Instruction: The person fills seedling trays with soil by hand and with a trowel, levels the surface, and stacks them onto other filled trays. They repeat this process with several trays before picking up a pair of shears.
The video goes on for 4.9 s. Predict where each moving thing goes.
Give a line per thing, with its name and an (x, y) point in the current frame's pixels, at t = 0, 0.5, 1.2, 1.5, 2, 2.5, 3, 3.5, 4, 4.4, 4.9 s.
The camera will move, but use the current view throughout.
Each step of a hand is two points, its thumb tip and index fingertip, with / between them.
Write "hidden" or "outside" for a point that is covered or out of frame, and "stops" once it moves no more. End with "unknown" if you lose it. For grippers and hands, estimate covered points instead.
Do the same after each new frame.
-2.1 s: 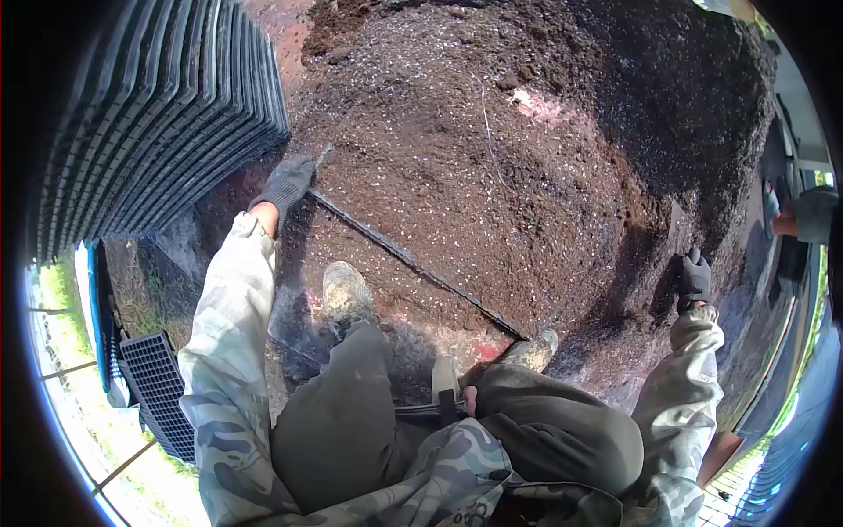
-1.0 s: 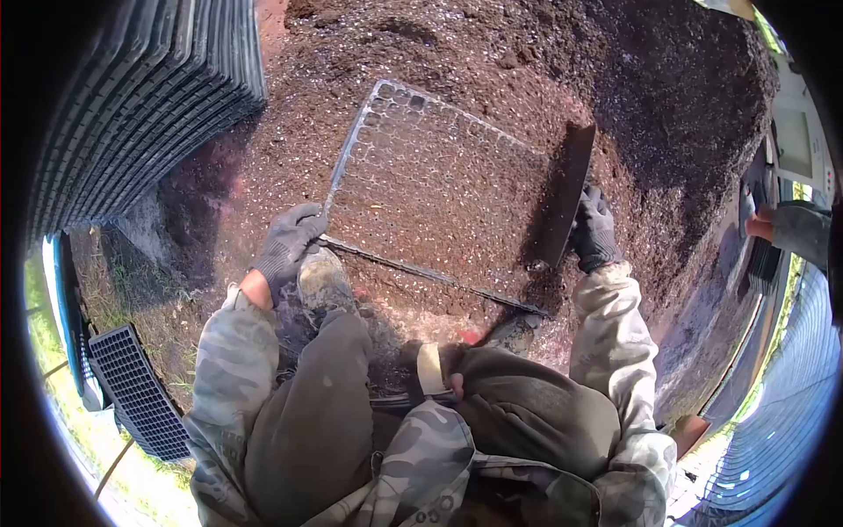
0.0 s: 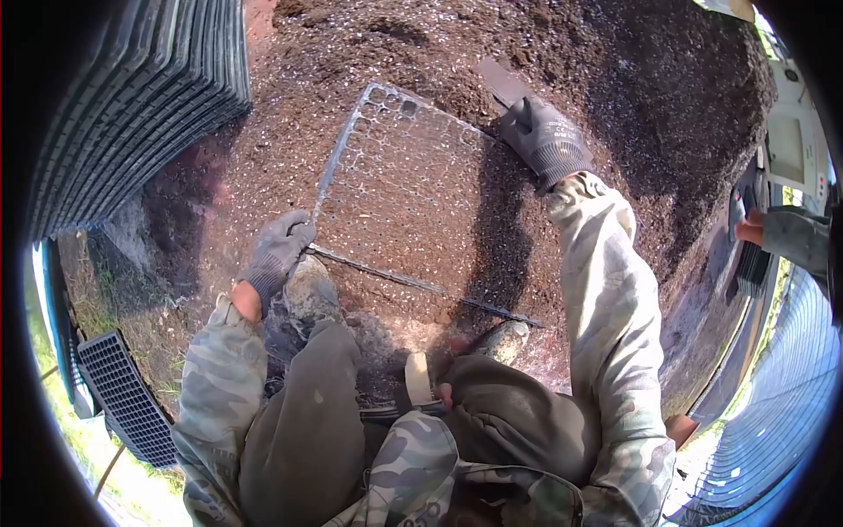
black seedling tray filled with soil: (432, 208) (423, 213) (446, 206) (454, 210) (464, 211) (458, 216) (443, 201) (428, 196) (425, 195) (427, 203) (438, 204)
flat metal trowel: (508, 95) (470, 123) (515, 180) (606, 258) (389, 249) (594, 300) (567, 252) (403, 124) (395, 229) (550, 287) (607, 308)
left hand: (311, 232)/(306, 221) (312, 231)/(307, 220) (313, 229)/(311, 223) (315, 229)/(316, 226) (319, 233)/(317, 219) (309, 229)/(305, 212) (289, 213)/(289, 196) (278, 216)/(276, 200) (268, 226)/(268, 209) (271, 230)/(271, 215) (304, 156)/(305, 152)
right hand: (518, 127)/(527, 116) (483, 119)/(491, 111) (530, 177)/(527, 179) (614, 259)/(612, 254) (409, 239)/(413, 246) (601, 301)/(599, 305) (566, 256)/(572, 258) (410, 160)/(425, 138) (410, 241)/(407, 238) (566, 303)/(564, 293) (580, 274)/(581, 261)

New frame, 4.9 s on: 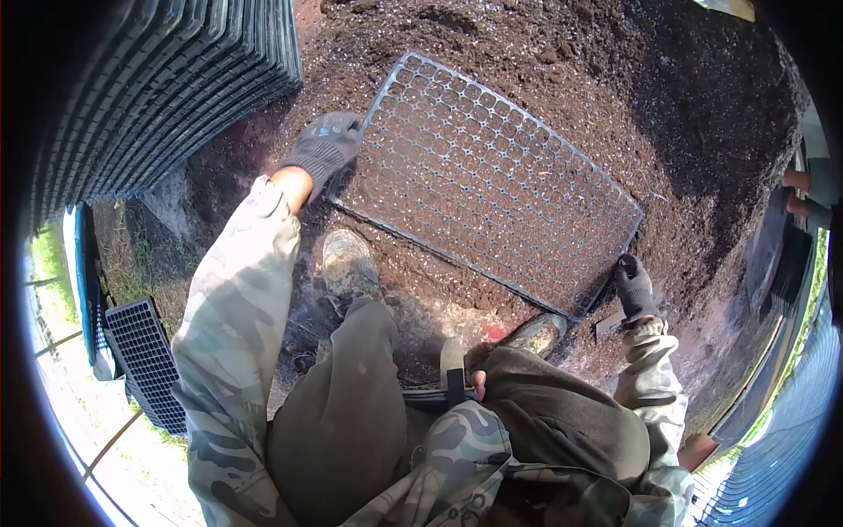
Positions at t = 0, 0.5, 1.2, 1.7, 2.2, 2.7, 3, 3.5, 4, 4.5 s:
black seedling tray filled with soil: (485, 187) (506, 192) (537, 187) (531, 194) (531, 208) (515, 206) (502, 207) (491, 206) (489, 196) (529, 219)
left hand: (353, 131)/(355, 129) (421, 62)/(420, 52) (518, 137)/(526, 116) (401, 147)/(403, 123) (341, 171)/(334, 150) (337, 180)/(332, 169) (422, 217)/(401, 173) (495, 285)/(509, 241) (311, 185)/(300, 169) (335, 195)/(331, 189)
right hand: (621, 271)/(623, 257) (614, 267)/(614, 257) (554, 151)/(556, 119) (648, 232)/(650, 221) (621, 270)/(628, 259) (602, 291)/(597, 290) (602, 302)/(593, 299) (600, 310)/(595, 298) (603, 310)/(596, 300) (644, 316)/(644, 300)

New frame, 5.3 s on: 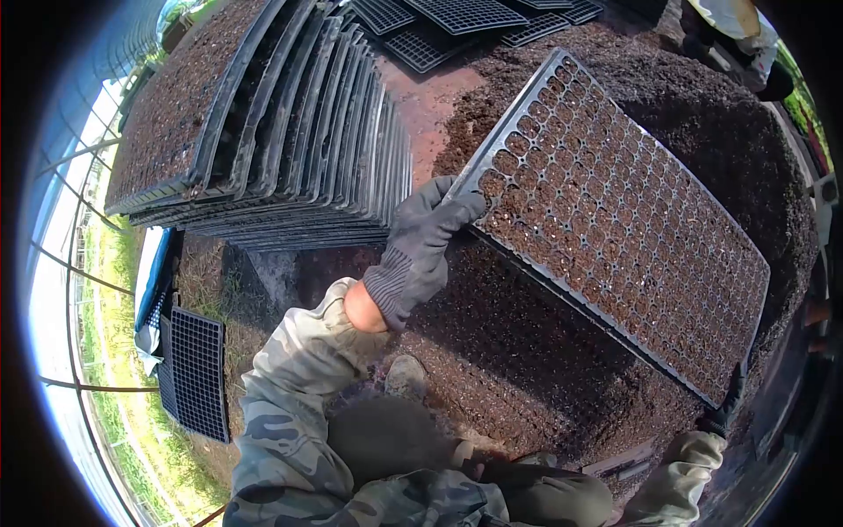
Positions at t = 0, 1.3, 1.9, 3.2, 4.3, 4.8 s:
black seedling tray filled with soil: (626, 231) (206, 92) (263, 149) (250, 144) (247, 112) (267, 115)
right hand: (732, 387)/(738, 368) outside (346, 14)/(362, 34) outside/(410, 1) (324, 3)/outside outside

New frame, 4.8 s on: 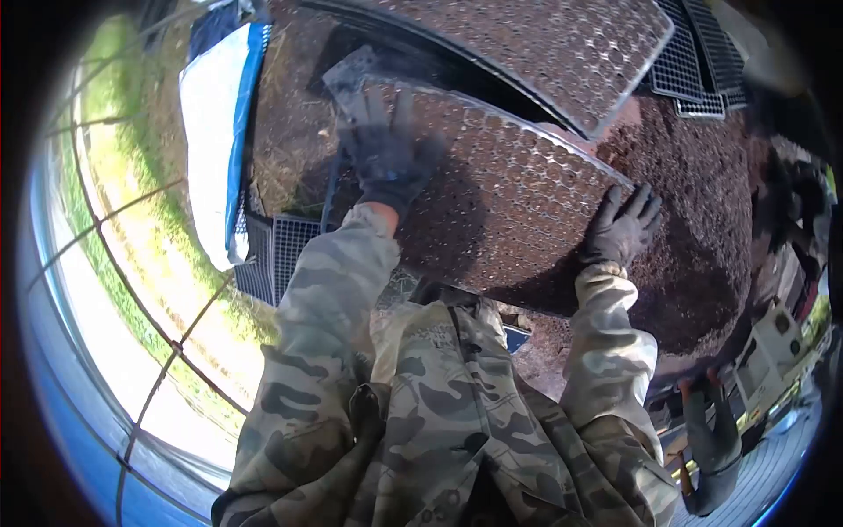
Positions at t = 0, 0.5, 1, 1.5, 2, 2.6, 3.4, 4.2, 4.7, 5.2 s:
black seedling tray filled with soil: (494, 198) (503, 178) (542, 165) (542, 165) (542, 165) (542, 165) (542, 165) hidden hidden hidden
left hand: (437, 136)/(405, 93) (426, 140)/(383, 97) (293, 273)/(277, 256) (305, 307)/(305, 302) (377, 338)/(382, 331) (460, 400)/(462, 392) (491, 433)/(490, 428) (562, 491)/(565, 487) (519, 439)/(519, 435) (533, 440)/(530, 436)
right hand: (614, 189)/(650, 186) (614, 188)/(650, 185) (489, 391)/(508, 388) (410, 413)/(418, 409) (338, 426)/(334, 421) (319, 420)/(315, 412) (428, 467)/(425, 463) (488, 474)/(484, 471) (521, 437)/(517, 436) (533, 428)/(535, 427)

